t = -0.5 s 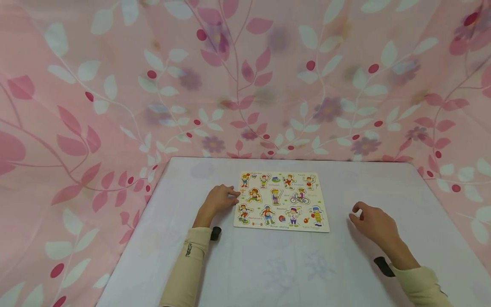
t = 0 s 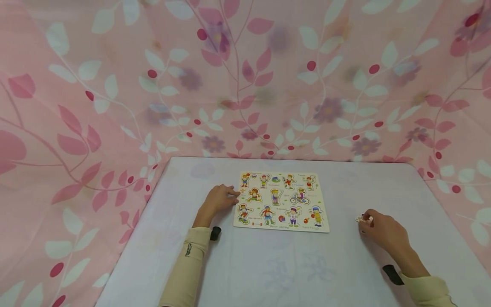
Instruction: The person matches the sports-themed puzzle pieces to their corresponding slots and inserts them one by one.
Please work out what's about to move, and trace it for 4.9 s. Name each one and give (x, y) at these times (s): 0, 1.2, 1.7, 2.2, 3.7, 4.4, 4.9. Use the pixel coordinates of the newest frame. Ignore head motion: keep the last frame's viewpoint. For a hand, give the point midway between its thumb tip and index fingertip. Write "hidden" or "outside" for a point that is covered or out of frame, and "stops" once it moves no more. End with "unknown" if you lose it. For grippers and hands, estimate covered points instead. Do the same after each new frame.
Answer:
puzzle piece of a child with purple cap: (365, 221) (362, 219) (352, 217) (337, 214) (295, 214) stops
right hand: (364, 225) (366, 223) (355, 221) (338, 218) (296, 217) (293, 218) (302, 216)

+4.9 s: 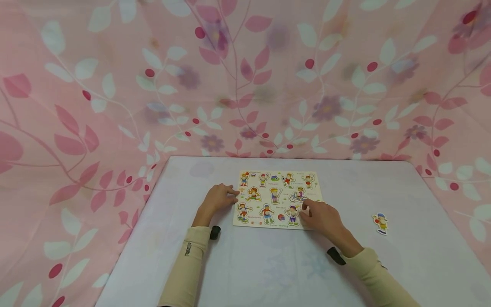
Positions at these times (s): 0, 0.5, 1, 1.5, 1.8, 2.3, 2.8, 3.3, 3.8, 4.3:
puzzle piece of a child in yellow with blue cap: (380, 223) (380, 223) (380, 223) hidden hidden hidden (382, 222) (381, 221) (370, 217) (353, 213)
right hand: (302, 215) (317, 216) (342, 217) (361, 216) (371, 217) (380, 221) (383, 224) (384, 225) (374, 221) (355, 217)

